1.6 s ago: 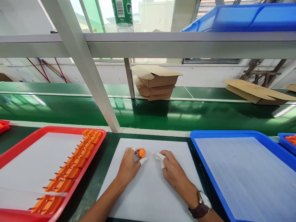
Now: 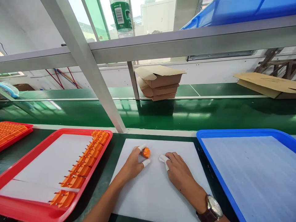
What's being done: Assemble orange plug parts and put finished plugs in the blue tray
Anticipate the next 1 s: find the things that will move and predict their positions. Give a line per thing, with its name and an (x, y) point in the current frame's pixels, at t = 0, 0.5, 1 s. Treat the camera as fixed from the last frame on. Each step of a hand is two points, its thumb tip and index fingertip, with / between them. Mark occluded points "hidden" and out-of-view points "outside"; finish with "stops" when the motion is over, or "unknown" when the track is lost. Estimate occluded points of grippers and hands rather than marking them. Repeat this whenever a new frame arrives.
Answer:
orange plug part: (146, 152) (144, 150) (141, 149)
left hand: (147, 160)/(147, 145) (142, 147)/(146, 148) (144, 153)/(140, 143)
right hand: (174, 165)/(165, 165) (174, 165)/(165, 166) (184, 158)/(176, 158)

